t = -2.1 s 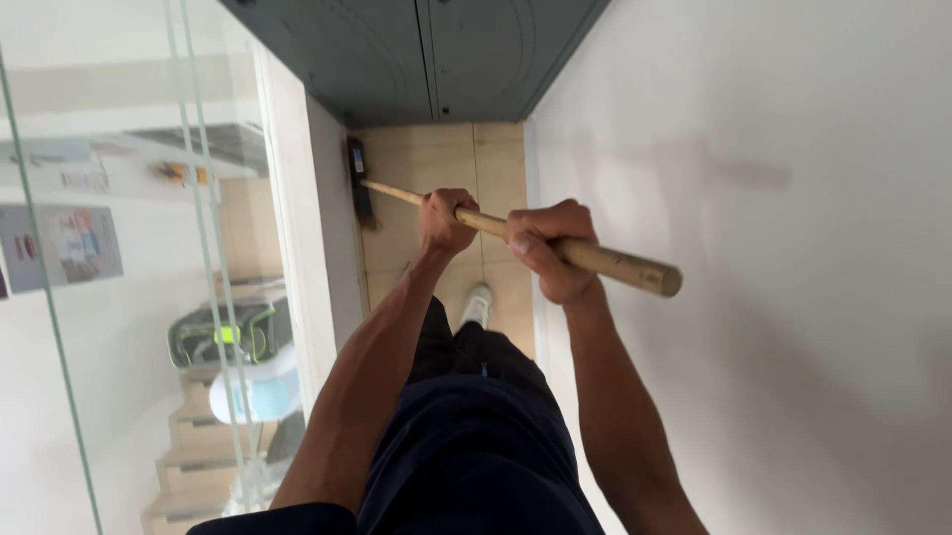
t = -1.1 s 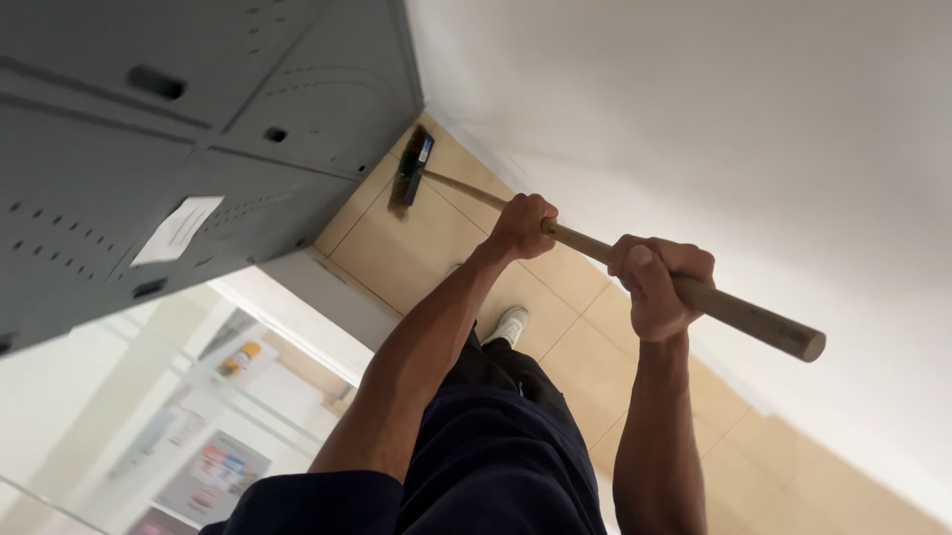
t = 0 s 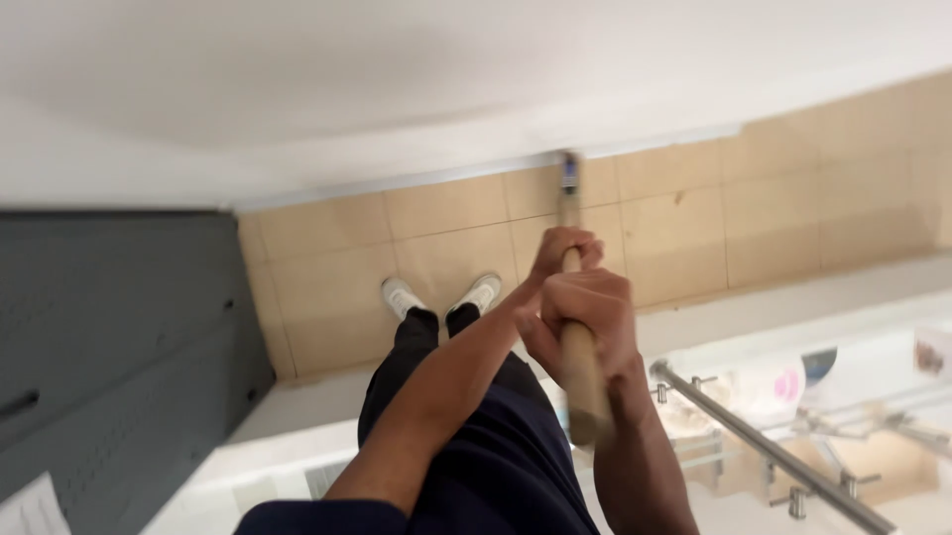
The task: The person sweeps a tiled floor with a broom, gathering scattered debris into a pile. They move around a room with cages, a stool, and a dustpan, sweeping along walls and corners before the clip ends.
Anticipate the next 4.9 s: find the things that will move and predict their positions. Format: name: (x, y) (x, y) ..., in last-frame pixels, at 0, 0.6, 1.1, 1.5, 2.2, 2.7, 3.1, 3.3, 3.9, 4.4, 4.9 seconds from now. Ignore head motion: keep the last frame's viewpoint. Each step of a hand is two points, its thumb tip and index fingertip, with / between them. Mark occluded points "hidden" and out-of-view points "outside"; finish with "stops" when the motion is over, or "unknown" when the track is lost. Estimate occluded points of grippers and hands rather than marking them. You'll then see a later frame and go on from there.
wooden-handled broom: (571, 262) (610, 255) (704, 226) (795, 196) (752, 361) (692, 371) (766, 322) (826, 289) (888, 282) outside outside
left hand: (599, 252)/(584, 273) (587, 249)/(577, 262) (682, 233)/(672, 228) (741, 188)/(753, 185) (679, 376)/(660, 351) (600, 373)/(612, 373) (683, 329)/(685, 319) (762, 301)/(748, 284) (795, 285)/(787, 279) (914, 285)/(901, 255) (892, 233)/(880, 223)
right hand: (516, 310)/(567, 346) (704, 259)/(713, 295) (745, 210)/(733, 258) (789, 168)/(770, 215) (922, 433)/(910, 443) (882, 447)/(813, 435) (941, 376)/(868, 372) outside/(901, 325) outside outside outside

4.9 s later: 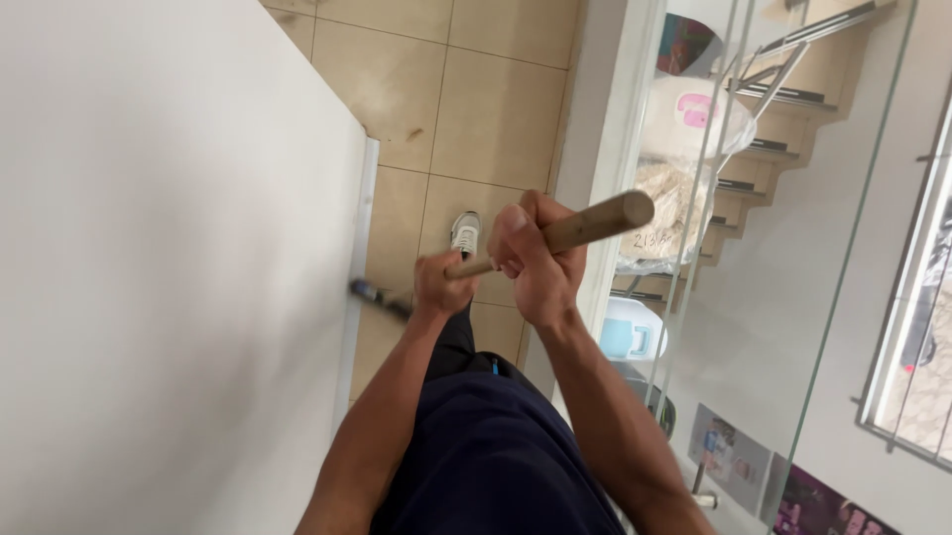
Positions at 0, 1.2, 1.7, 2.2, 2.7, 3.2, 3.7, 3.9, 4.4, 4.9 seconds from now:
wooden-handled broom: (467, 269) outside outside outside outside outside outside outside outside outside
left hand: (469, 254)/(447, 282) outside/(492, 41) outside outside outside outside outside outside outside outside
right hand: (505, 213)/(510, 261) outside outside outside outside outside outside outside outside outside

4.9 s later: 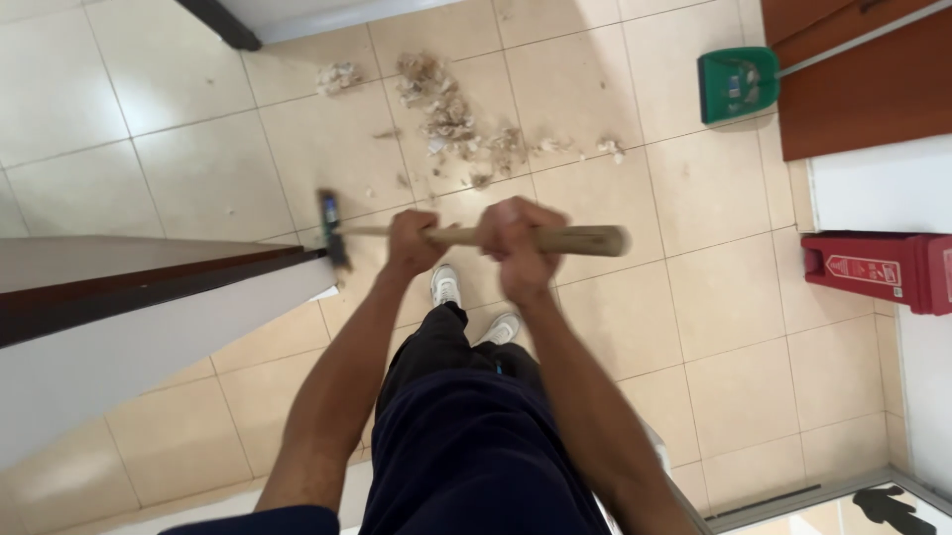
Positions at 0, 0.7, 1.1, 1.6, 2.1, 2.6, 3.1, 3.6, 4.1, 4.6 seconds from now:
wooden-handled broom: (449, 235) (530, 148) (539, 165) (508, 118) (265, 137) (285, 150) (363, 56) outside outside outside
left hand: (463, 226)/(434, 232) (549, 143)/(520, 167) (545, 168)/(528, 184) (530, 114)/(505, 139) (294, 139)/(277, 157) (332, 159)/(312, 179) (424, 71)/(403, 102) outside/(355, 12) (237, 35)/(227, 14) outside
right hand: (500, 203)/(496, 251) (575, 119)/(603, 180) (593, 103)/(622, 161) (541, 114)/(584, 150) (261, 98)/(286, 130) (231, 96)/(286, 127) outside outside outside outside

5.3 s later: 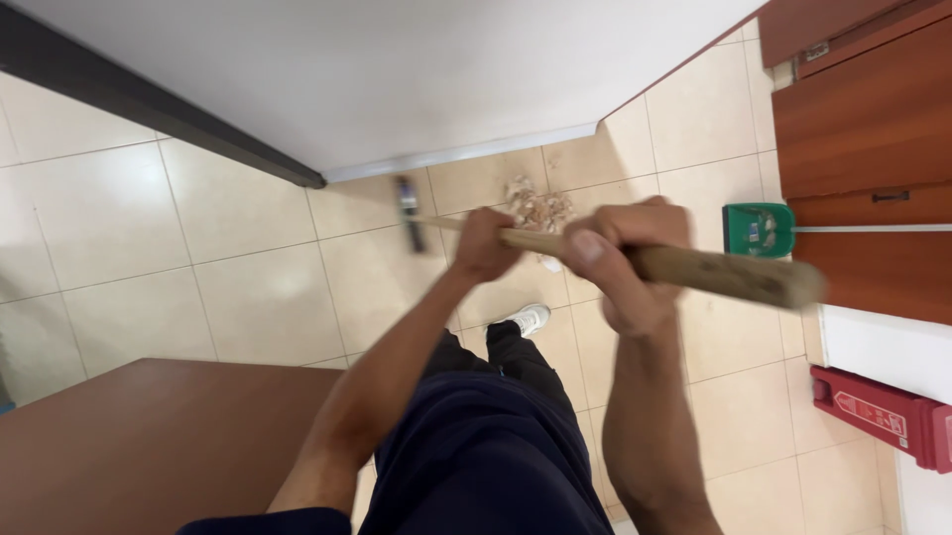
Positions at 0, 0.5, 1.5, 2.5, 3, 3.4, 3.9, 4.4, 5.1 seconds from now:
wooden-handled broom: (524, 239) (568, 227) (820, 301) (871, 305) (792, 275) (907, 264) (870, 225) outside outside
left hand: (518, 241)/(518, 235) (542, 237)/(540, 231) (741, 299)/(731, 296) (785, 300)/(764, 293) (715, 278)/(723, 265) (803, 279)/(797, 271) (778, 245)/(769, 238) (853, 206)/(840, 199) (923, 58)/(909, 55)
right hand: (562, 232)/(601, 283) (637, 217)/(648, 259) outside outside outside/(929, 318) outside outside outside outside

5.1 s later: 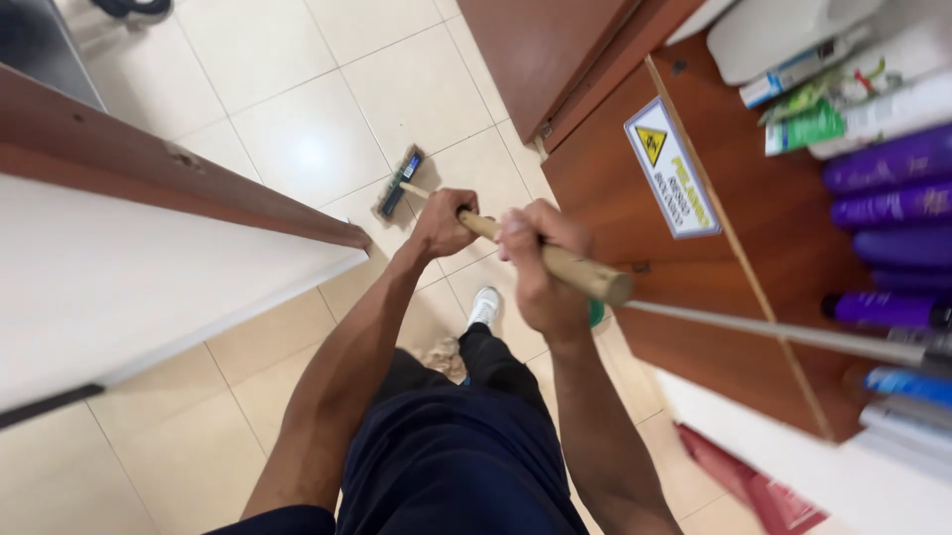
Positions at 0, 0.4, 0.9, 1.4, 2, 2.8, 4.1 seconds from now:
wooden-handled broom: (478, 223) (480, 203) (409, 5) outside outside outside outside
left hand: (484, 228)/(473, 225) (496, 215)/(477, 226) (429, 44)/(419, 74) outside outside outside outside
right hand: (507, 214)/(507, 256) (481, 165)/(532, 196) outside outside outside outside outside

